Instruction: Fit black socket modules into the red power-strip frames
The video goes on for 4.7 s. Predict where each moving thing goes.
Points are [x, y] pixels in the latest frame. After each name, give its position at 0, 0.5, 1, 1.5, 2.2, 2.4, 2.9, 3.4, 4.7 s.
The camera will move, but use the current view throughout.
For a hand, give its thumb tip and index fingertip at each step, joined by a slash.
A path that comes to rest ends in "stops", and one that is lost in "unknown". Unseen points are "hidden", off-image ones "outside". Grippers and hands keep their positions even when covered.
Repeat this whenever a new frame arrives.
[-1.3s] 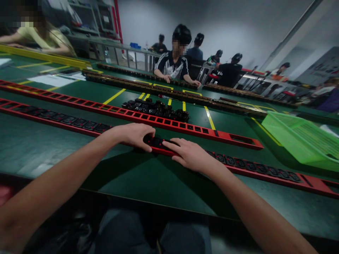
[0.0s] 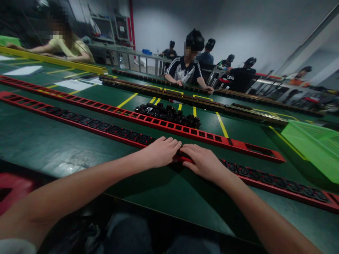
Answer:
left hand: [176, 158]/[180, 146] [167, 159]/[168, 146] [161, 156]/[165, 146] [161, 155]/[164, 147] [155, 154]/[158, 145] [163, 146]/[162, 145] [168, 143]/[162, 146] [171, 148]/[171, 147] [175, 155]/[175, 149]

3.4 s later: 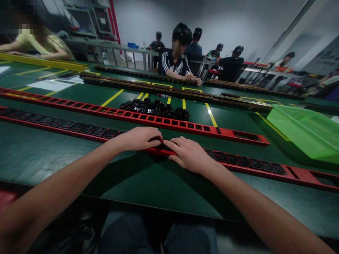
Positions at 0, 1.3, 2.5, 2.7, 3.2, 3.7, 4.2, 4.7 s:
long red power-strip frame: [162, 147] [162, 147] [164, 149] [166, 149] [156, 142] [149, 142] stops
left hand: [159, 142]/[160, 141] [163, 149]/[164, 143] [167, 157]/[172, 141] [167, 158]/[168, 143] [154, 149]/[156, 138] [165, 147]/[170, 140] [166, 145]/[172, 143] [167, 146]/[174, 145]
right hand: [169, 156]/[163, 142] [171, 156]/[167, 148] [181, 160]/[175, 142] [194, 163]/[189, 145] [184, 154]/[184, 140] [187, 153]/[179, 140] [187, 153]/[179, 144] [187, 154]/[179, 141]

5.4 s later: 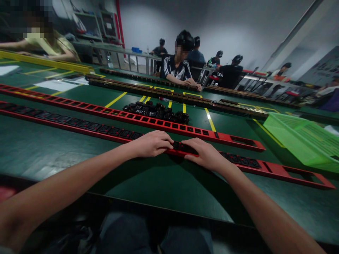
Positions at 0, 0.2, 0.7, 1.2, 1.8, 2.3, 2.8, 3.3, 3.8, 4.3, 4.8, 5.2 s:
long red power-strip frame: [149, 143] [149, 143] [151, 141] [141, 136] [136, 134] stops
left hand: [168, 149]/[173, 150] [168, 150]/[173, 148] [165, 155]/[168, 139] [159, 148]/[159, 137] [164, 149]/[175, 139] [165, 152]/[177, 141] [165, 151]/[175, 141] stops
right hand: [186, 156]/[180, 144] [186, 157]/[180, 143] [198, 161]/[196, 148] [200, 157]/[199, 147] [190, 151]/[182, 142] [190, 151]/[182, 141] [196, 154]/[190, 144] [201, 143]/[199, 141] [209, 144]/[208, 147] [212, 146]/[210, 148] [219, 150]/[215, 150] [228, 152]/[222, 150]

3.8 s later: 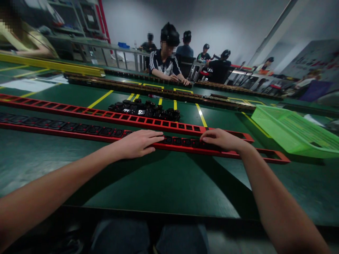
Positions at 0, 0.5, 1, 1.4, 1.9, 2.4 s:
right hand: [201, 139]/[200, 142] [203, 141]/[202, 143] [211, 145]/[208, 144] [220, 146]/[214, 145] [214, 141]/[215, 143] [198, 136]/[199, 138]

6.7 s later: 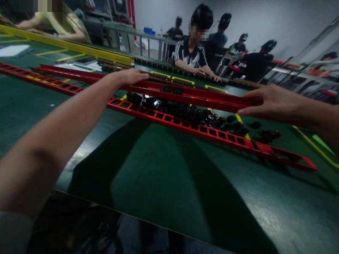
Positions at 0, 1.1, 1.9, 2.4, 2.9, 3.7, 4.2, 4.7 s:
long red power-strip frame: [159, 91] [195, 102] [177, 144] [175, 149] [178, 153] stops
black socket module: hidden [224, 229] [224, 229] [224, 229] [225, 205] hidden hidden hidden
black socket module: hidden hidden [84, 119] [94, 114] [104, 109] hidden hidden hidden
right hand: [233, 112]/[238, 111] [229, 121]/[237, 117] [225, 160]/[230, 162] [217, 172]/[219, 171] [220, 204]/[208, 193] unknown

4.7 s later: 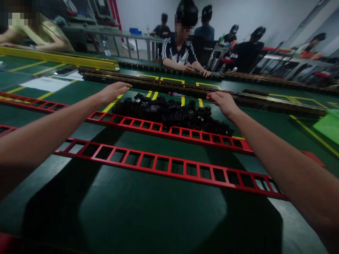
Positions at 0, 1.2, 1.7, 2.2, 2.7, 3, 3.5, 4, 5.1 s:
long red power-strip frame: [164, 165] [164, 165] [164, 165] [164, 165] [164, 165] [164, 165] [164, 165] [167, 167] [178, 178]
long red power-strip frame: [140, 126] [140, 126] [140, 126] [152, 135] [172, 144] [178, 147] [165, 140] [163, 149] [177, 159]
left hand: [130, 89]/[132, 88] [139, 96]/[140, 97] [140, 136]/[144, 128] [149, 142]/[151, 140] [199, 154]/[198, 152] [168, 157]/[171, 146] [119, 149]/[123, 137] [119, 150]/[117, 150] [160, 167]/[157, 167]
right hand: [210, 96]/[206, 98] [215, 117]/[211, 112] [220, 151]/[215, 144] [243, 160]/[236, 160] [293, 173]/[285, 172] [293, 175]/[287, 171] [256, 177]/[234, 158] [260, 177]/[247, 169] [317, 200]/[297, 186]

